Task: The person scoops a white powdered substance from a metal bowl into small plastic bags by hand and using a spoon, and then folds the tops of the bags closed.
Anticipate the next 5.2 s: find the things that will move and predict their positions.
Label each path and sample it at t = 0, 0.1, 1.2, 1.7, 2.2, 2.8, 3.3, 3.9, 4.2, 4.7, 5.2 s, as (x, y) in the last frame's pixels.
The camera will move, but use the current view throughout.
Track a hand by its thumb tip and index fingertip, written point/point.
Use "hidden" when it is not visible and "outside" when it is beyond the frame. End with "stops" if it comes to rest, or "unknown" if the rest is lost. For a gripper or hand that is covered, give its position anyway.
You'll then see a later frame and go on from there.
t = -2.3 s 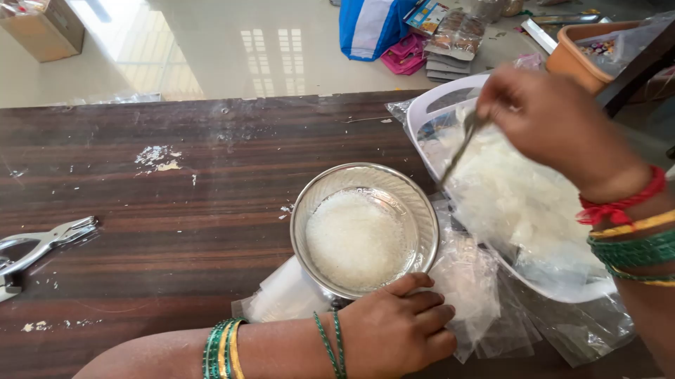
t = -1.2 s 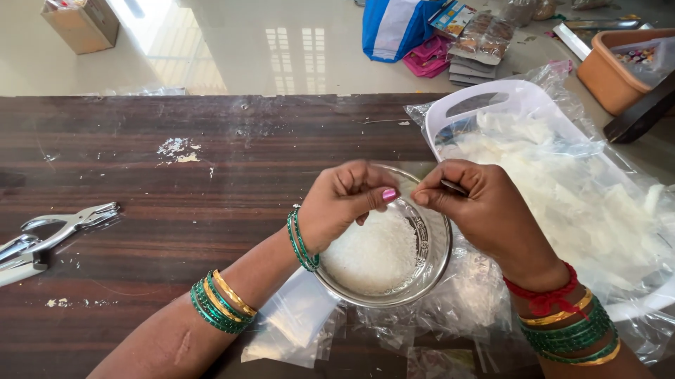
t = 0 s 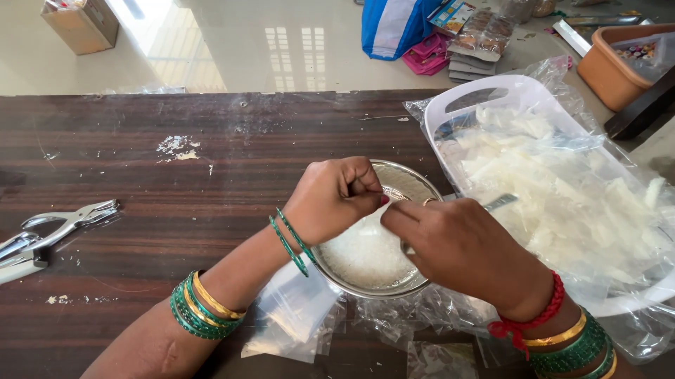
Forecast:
small metal spoon: (487, 206) (492, 210) hidden (414, 231) (422, 221) (477, 163) (459, 151) (426, 196) (435, 193) (424, 191) (424, 193)
small clear plastic bag: (384, 210) (384, 210) (382, 199) (376, 206) (380, 198) (371, 184) (361, 173) stops
left hand: (380, 204)/(376, 199) (380, 199)/(374, 194) (389, 248)/(416, 187) (391, 236)/(402, 204) (394, 237)/(404, 181) (390, 221)/(400, 172) (385, 208)/(392, 163) (383, 202)/(388, 160) (384, 204)/(389, 162) stops
right hand: (407, 247)/(396, 233) (413, 237)/(392, 217) (413, 233)/(367, 208) (407, 238)/(378, 214) (421, 218)/(387, 203) (473, 154)/(470, 118) (472, 177)/(447, 130) (462, 199)/(436, 187) (451, 186)/(445, 175) (428, 178)/(426, 180) (433, 180)/(429, 183)

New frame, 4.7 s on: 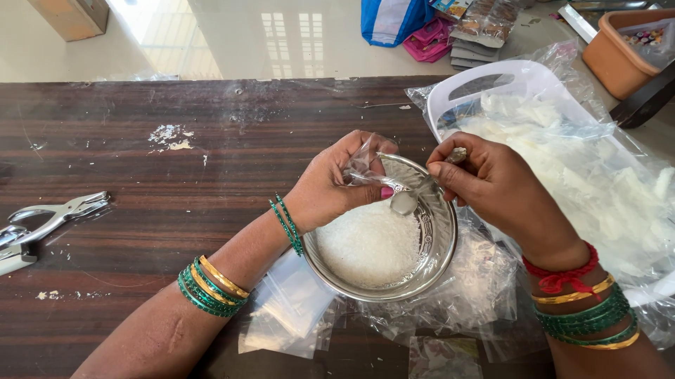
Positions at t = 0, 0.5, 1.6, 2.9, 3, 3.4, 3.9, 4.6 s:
small metal spoon: (427, 182) (425, 185) (420, 186) (429, 158) (415, 168) (465, 147) (426, 181) (423, 197)
small clear plastic bag: (363, 162) (362, 163) (360, 157) (374, 177) (371, 170) (362, 142) (360, 143) (364, 152)
left hand: (387, 195)/(393, 154) (388, 197)/(394, 155) (381, 184)/(378, 152) (384, 204)/(379, 170) (386, 198)/(385, 168) (368, 152)/(378, 130) (364, 147)/(377, 127) (373, 148)/(402, 134)
right hand: (432, 169)/(429, 171) (436, 171)/(432, 174) (449, 158)/(443, 165) (456, 147)/(449, 148) (432, 166)/(432, 157) (494, 122)/(491, 126) (445, 159)/(439, 165) (420, 174)/(426, 168)

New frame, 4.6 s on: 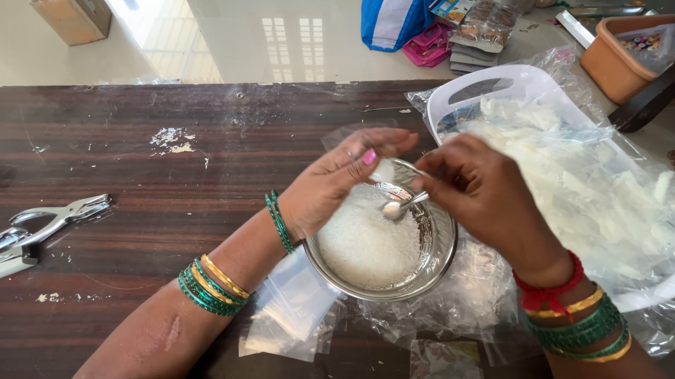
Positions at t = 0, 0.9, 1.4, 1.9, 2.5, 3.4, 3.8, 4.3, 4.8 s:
small clear plastic bag: (364, 154) (397, 149) (393, 159) (361, 142) (256, 156) stops
small clear plastic bag: hidden hidden hidden hidden hidden hidden (432, 173) (410, 190) (397, 206)
left hand: (373, 150)/(401, 137) (375, 164)/(377, 153) (385, 175)/(387, 172) (348, 137)/(352, 132) (258, 160)/(236, 92) (285, 118)/(285, 86) (408, 195)/(408, 169) (408, 192)/(394, 201) (399, 221)/(387, 227)
right hand: (419, 177)/(426, 170) (416, 183)/(419, 187) (411, 187)/(407, 182) (422, 168)/(420, 147) (505, 168)/(501, 167) (487, 214)/(501, 209) (485, 164)/(483, 171) (434, 179)/(429, 181) (410, 214)/(394, 201)

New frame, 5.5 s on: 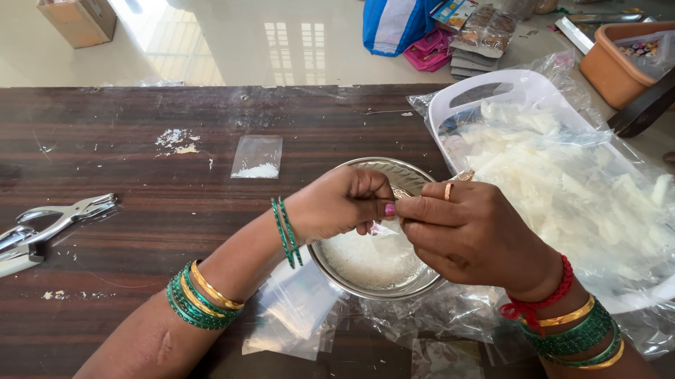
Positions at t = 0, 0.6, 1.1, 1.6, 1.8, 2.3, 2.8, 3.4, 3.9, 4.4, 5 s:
small metal spoon: (454, 180) (454, 180) (454, 180) (454, 180) (454, 180) (454, 180) (434, 197) (414, 195) (425, 188) (417, 198) (449, 176)
small clear plastic bag: (389, 227) (398, 217) (391, 205) (391, 202) (391, 205) (381, 209) (383, 191) (382, 184) (381, 179) (373, 176) (376, 181)
left hand: (392, 212)/(389, 214) (394, 203)/(388, 202) (391, 187)/(379, 189) (390, 184)/(378, 189) (395, 183)/(383, 182) (387, 228)/(416, 168) (386, 215)/(399, 172) (383, 207)/(395, 160) (381, 202)/(389, 156) (379, 200)/(384, 153) (376, 203)/(384, 156)
right hand: (416, 239)/(413, 232) (421, 239)/(418, 232) (406, 223)/(411, 219) (401, 226)/(400, 217) (399, 234)/(404, 215) (407, 230)/(372, 216) (439, 191)/(428, 178) (422, 193)/(422, 187) (425, 181)/(420, 182) (420, 189)/(416, 191) (461, 157)/(455, 157)

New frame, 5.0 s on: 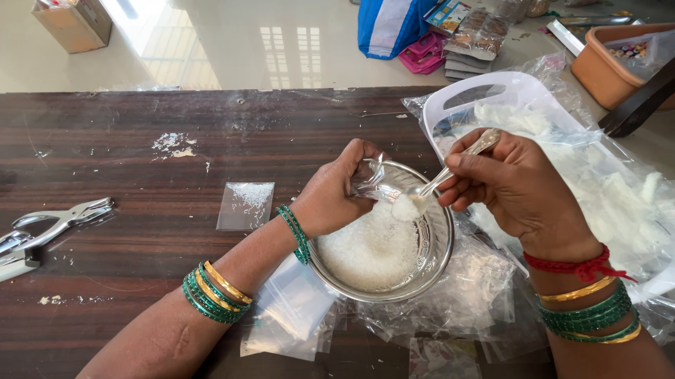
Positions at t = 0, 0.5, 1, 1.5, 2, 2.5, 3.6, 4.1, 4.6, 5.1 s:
small metal spoon: (444, 175) (434, 164) (462, 148) (401, 169) (387, 233) stops
small clear plastic bag: (372, 181) (381, 189) (364, 161) (356, 156) (390, 165) (390, 162) (250, 216) stops
small clear plastic bag: hidden hidden hidden hidden hidden hidden hidden hidden (432, 273) (416, 277)
left hand: (373, 203)/(380, 156) (383, 217)/(390, 170) (370, 155)/(365, 154) (356, 137)/(362, 142) (376, 152)/(397, 158) (386, 171)/(387, 165) (248, 218)/(252, 198) (283, 167)/(274, 147) (359, 210)/(355, 202) (384, 303)/(384, 267)
right hand: (455, 157)/(450, 156) (447, 151)/(444, 149) (472, 136)/(475, 127) (428, 191)/(406, 183) (392, 209)/(401, 193) (413, 184)/(412, 189) (474, 186)/(464, 187) (463, 250)/(459, 239) (452, 294)/(457, 282) (436, 299)/(457, 288)

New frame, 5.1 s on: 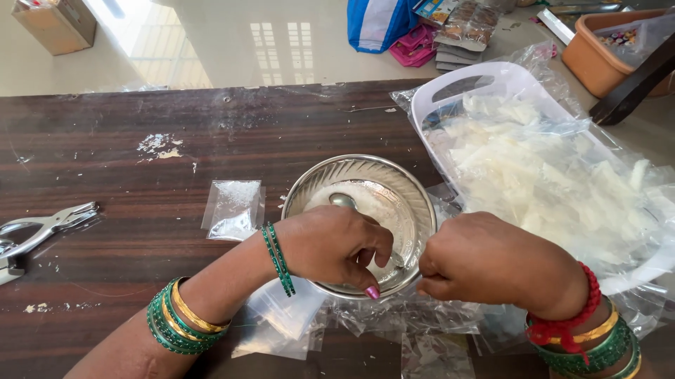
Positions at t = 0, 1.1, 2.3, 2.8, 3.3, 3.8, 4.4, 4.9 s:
small metal spoon: (352, 210) (352, 210) (352, 210) (370, 198) (389, 186) (404, 181) (398, 193) (433, 168)
small clear plastic bag: (406, 272) (409, 230) (365, 181) (361, 175) (351, 158) (351, 158) (348, 156) (361, 175)
left hand: (375, 298)/(375, 262) (406, 217)/(406, 214) (381, 215)/(391, 146) (380, 209)/(386, 141) (365, 190)/(364, 128) (365, 187)/(362, 129) (363, 183)/(356, 131) (365, 202)/(365, 151)
right hand: (426, 293)/(447, 282) (439, 222)/(423, 217) (426, 206)/(397, 224) (401, 246)/(382, 253) (397, 197)/(389, 180) (431, 171)/(412, 168) (443, 169)/(427, 171) (493, 139)/(474, 141)

